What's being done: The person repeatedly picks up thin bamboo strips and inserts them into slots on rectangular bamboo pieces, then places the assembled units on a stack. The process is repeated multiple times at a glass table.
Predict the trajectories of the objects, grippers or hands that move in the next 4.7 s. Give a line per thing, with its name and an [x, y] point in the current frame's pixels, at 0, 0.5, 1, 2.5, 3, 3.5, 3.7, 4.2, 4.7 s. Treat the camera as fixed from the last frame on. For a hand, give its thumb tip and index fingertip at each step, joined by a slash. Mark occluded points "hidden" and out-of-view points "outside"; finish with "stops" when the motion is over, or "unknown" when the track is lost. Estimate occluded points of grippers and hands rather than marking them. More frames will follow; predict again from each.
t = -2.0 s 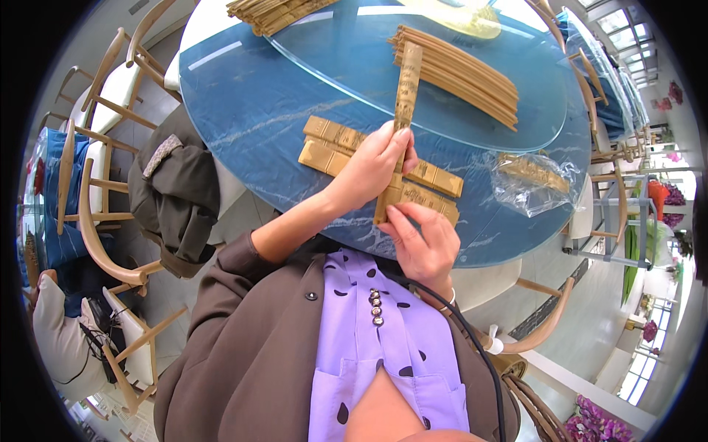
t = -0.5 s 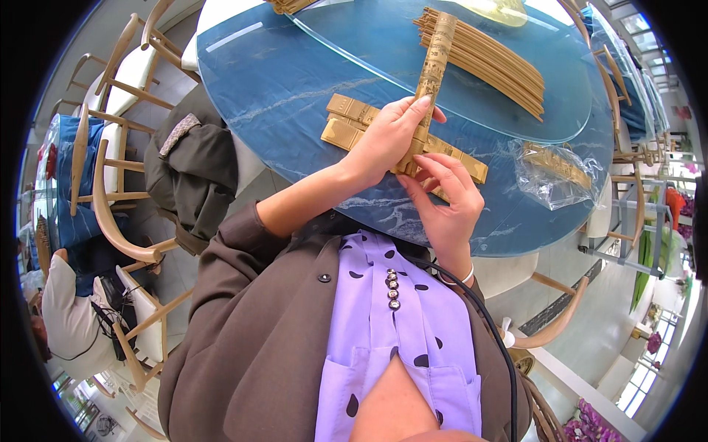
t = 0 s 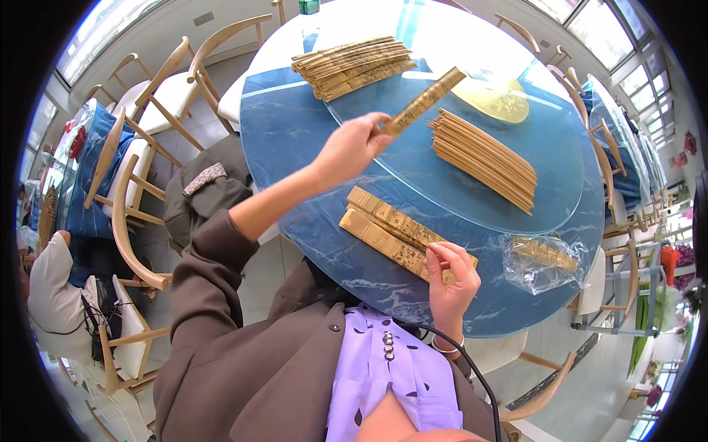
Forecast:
gold paper chopstick sleeve: [418, 106] [355, 48] [350, 53] hidden hidden hidden hidden hidden hidden
pair of wooden chopsticks: hidden hidden hidden [476, 173] [497, 170] [456, 262] [460, 267] [491, 277] [490, 279]
left hand: [390, 137]/[390, 130] [341, 52]/[337, 44] [339, 53]/[332, 42] [389, 227]/[390, 220] [389, 221]/[396, 203] [440, 241]/[448, 242] [437, 243]/[443, 245] [432, 248]/[434, 238] [443, 255]/[449, 237]
right hand: [427, 250]/[431, 245] [428, 246]/[430, 241] [466, 218]/[467, 210] [467, 176]/[474, 172] [496, 170]/[499, 166] [455, 262]/[456, 258] [446, 265]/[454, 255] [477, 265]/[482, 263] [475, 272]/[478, 269]

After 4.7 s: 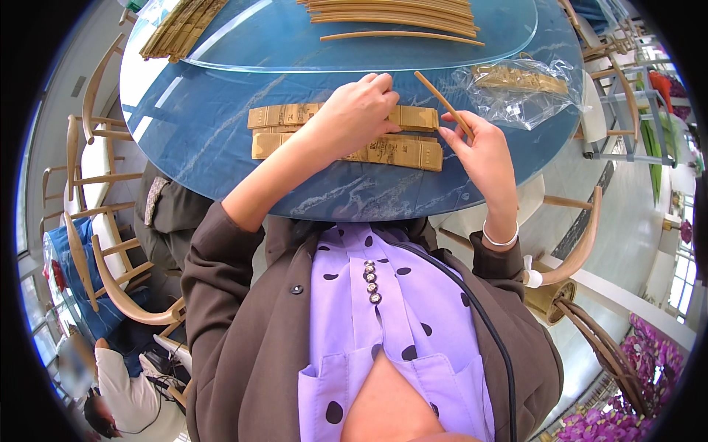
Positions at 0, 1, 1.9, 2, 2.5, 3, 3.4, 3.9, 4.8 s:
pair of wooden chopsticks: [467, 130] [465, 118] [453, 121] [451, 122] [470, 123] [488, 142] [477, 142] [471, 139] [378, 109]
gold paper chopstick sleeve: [321, 115] [319, 118] [308, 120] [310, 118] [305, 116] [294, 119] [299, 122] [294, 122] [216, 69]
left hand: [396, 125]/[393, 102] [410, 127]/[401, 118] [408, 148]/[402, 123] [407, 150]/[401, 124] [402, 142]/[391, 117] [396, 137]/[381, 111] [400, 140]/[385, 115] [398, 117]/[389, 114] [291, 61]/[325, 69]
right hand: [444, 129]/[447, 123] [430, 132]/[428, 125] [415, 130]/[414, 125] [412, 133]/[413, 129] [439, 115]/[441, 124] [465, 141]/[472, 124] [443, 138]/[450, 132] [443, 139]/[448, 129] [412, 138]/[414, 120]

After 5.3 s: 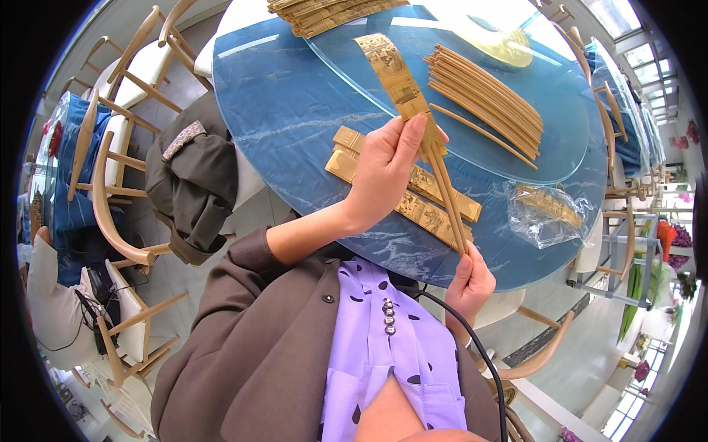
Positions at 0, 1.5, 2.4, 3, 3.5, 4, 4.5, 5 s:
pair of wooden chopsticks: [445, 186] [438, 205] [417, 221] hidden hidden hidden hidden hidden
gold paper chopstick sleeve: [400, 88] [394, 91] [421, 134] [434, 137] [430, 143] [444, 160] [439, 158] [442, 152]
left hand: [416, 114]/[442, 134] [413, 120]/[427, 142] [426, 143]/[428, 167] [431, 157]/[426, 179] [431, 150]/[433, 174] [442, 172]/[435, 192] [441, 166]/[434, 186] [437, 173]/[431, 191]
right hand: [464, 254]/[465, 239] [437, 260]/[452, 241] [402, 250]/[415, 236] [400, 245]/[409, 234] [401, 237]/[412, 224] [401, 236]/[421, 228] [412, 232]/[425, 217] [410, 235]/[420, 218]

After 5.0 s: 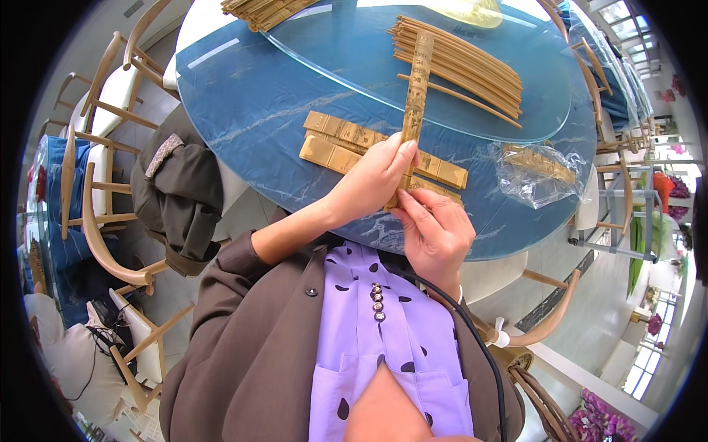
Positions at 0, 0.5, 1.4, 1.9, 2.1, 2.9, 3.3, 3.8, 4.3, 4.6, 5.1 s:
gold paper chopstick sleeve: [413, 119] [422, 106] outside outside hidden hidden hidden hidden hidden hidden hidden
wooden chopstick: [464, 96] [464, 96] [464, 96] [456, 89] [462, 94] [487, 88] [520, 85] [456, 91] stops
left hand: [414, 143]/[411, 163] [409, 144]/[410, 162] [296, 8]/outside [331, 22]/[327, 14] [392, 74]/[391, 63] [404, 87]/[402, 87] [448, 165]/[441, 172] [363, 142]/[360, 143] [359, 145]/[358, 146] stops
right hand: [395, 210]/[402, 192] [392, 204]/[394, 184] [464, 123]/[467, 114] [466, 103]/[471, 95] [465, 104]/[470, 101] [488, 98]/[498, 102] [506, 82]/[486, 82] [446, 93]/[454, 90] [447, 93]/[457, 86] [442, 95]/[454, 88] [443, 99]/[455, 85]

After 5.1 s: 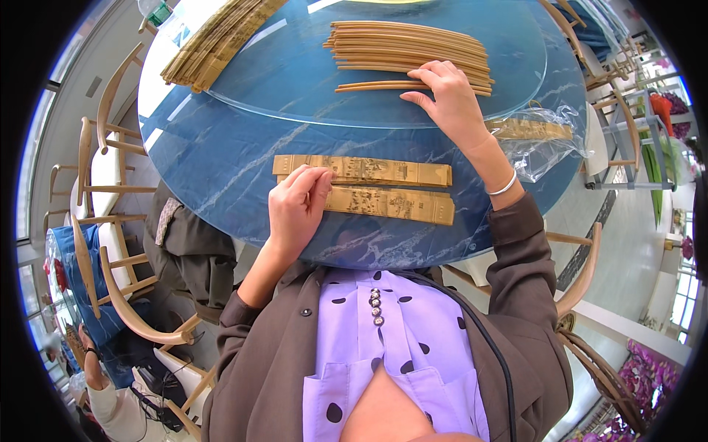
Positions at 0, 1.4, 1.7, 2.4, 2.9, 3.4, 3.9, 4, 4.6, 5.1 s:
wooden chopstick: [412, 87] [412, 98] [412, 97] [406, 97] [406, 101] [405, 98] [410, 98] [411, 97] [411, 104] [416, 106]
wooden chopstick: [412, 83] [412, 93] [413, 92] [406, 92] [406, 93] [405, 93] [409, 93] [410, 93] [411, 99] [416, 101]
left hand: [328, 175]/[327, 173] [347, 103]/[336, 96] [342, 101]/[333, 97] [341, 104]/[334, 100] [344, 105]/[337, 101] [347, 101]/[337, 96] [347, 98]/[342, 93] [347, 100]/[342, 94] [355, 107]/[344, 100] [360, 112]/[353, 100]
right hand: [405, 95]/[413, 75] [445, 103]/[452, 79] [383, 103]/[393, 93] [395, 102]/[399, 93] [414, 100]/[419, 92] [429, 103]/[431, 92] [407, 101]/[412, 89] [394, 100]/[399, 89] [386, 103]/[393, 96] [395, 105]/[402, 103]

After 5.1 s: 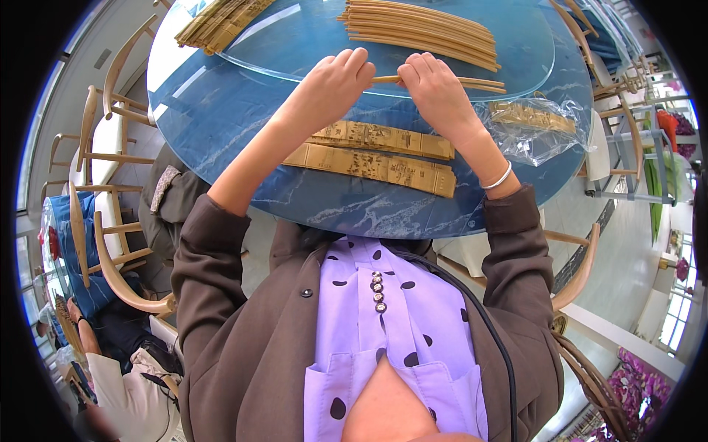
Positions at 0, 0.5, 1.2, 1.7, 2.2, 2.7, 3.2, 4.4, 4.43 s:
wooden chopstick: [423, 81] [545, 148] [482, 157] [482, 158] [470, 158] [464, 158] [472, 150] [484, 153] [487, 152]
wooden chopstick: [423, 76] [543, 141] [486, 154] [487, 155] [477, 155] [469, 154] [475, 146] [487, 150] [490, 148]
gold paper chopstick sleeve: [371, 137] [371, 137] [358, 135] [362, 128] [357, 135] [353, 136] [352, 133] [344, 130] [343, 129]
left hand: [367, 82]/[361, 69] [426, 152]/[429, 128] [427, 159]/[434, 129] [432, 160]/[441, 131] [427, 177]/[447, 140] [424, 176]/[426, 144] [425, 163]/[435, 134] [418, 147]/[422, 120] [418, 147]/[423, 121]
right hand: [402, 79]/[409, 77] [598, 156]/[539, 142] [451, 146]/[447, 145] [455, 145]/[449, 142] [441, 160]/[440, 155] [431, 160]/[431, 155] [434, 145]/[442, 147] [448, 137]/[454, 138] [451, 136]/[456, 135]

